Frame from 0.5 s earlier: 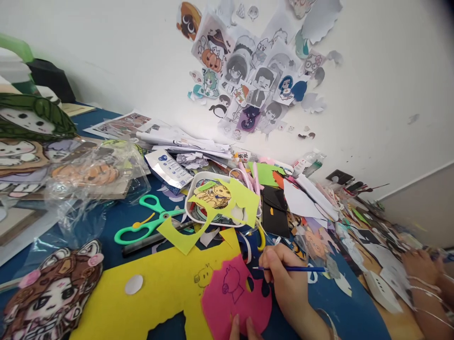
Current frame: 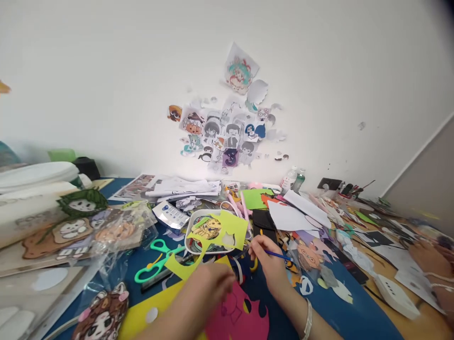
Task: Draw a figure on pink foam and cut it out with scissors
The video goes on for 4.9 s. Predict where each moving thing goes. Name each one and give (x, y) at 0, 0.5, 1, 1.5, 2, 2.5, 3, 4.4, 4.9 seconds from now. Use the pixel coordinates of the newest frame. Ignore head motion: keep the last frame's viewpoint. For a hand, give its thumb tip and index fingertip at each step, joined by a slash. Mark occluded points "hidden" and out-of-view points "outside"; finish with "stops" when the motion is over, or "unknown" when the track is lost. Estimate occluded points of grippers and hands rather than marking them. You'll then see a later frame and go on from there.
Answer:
blue pen: (271, 253) (242, 246) (245, 248) (244, 249) (241, 257) (258, 222) hidden hidden hidden
red and yellow scissors: (251, 264) (251, 264) (251, 264) (251, 264) (251, 264) (251, 264) (251, 264) (251, 264) (243, 259)
left hand: (236, 281)/(236, 297) (222, 255)/(215, 262) (223, 259)/(218, 248) (224, 255)/(223, 251) (223, 255)/(222, 256) (230, 285)/(229, 278) (216, 282)/(224, 280) (219, 277)/(231, 267) (218, 276)/(230, 262)
right hand: (253, 238)/(251, 250) (237, 233)/(229, 254) (237, 232)/(228, 252) (232, 234)/(226, 251) (227, 242)/(225, 262) (249, 225)/(253, 241) (250, 250)/(247, 249) (252, 252)/(247, 234) (251, 240)/(248, 231)

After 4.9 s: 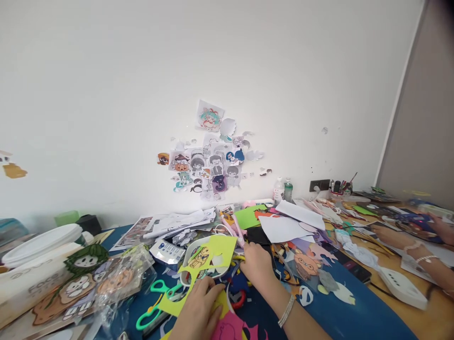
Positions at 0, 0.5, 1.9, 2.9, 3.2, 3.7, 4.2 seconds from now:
pink foam piece: (234, 329) (234, 329) (234, 329) (234, 329) (234, 329) (236, 335) (179, 263)
red and yellow scissors: (238, 281) (244, 260) (197, 272) (197, 280) (200, 280) (245, 245) (225, 269)
left hand: (217, 305)/(228, 289) (214, 304)/(225, 282) (203, 263)/(201, 268) (191, 260)/(198, 255) (195, 261)/(201, 261) outside/(225, 321) (176, 258)/(169, 264)
right hand: (247, 261)/(244, 253) (248, 247)/(249, 237) (235, 247)/(240, 244) (221, 281)/(210, 270) (209, 302)/(198, 274) (236, 252)/(239, 232) (233, 272)/(221, 248)

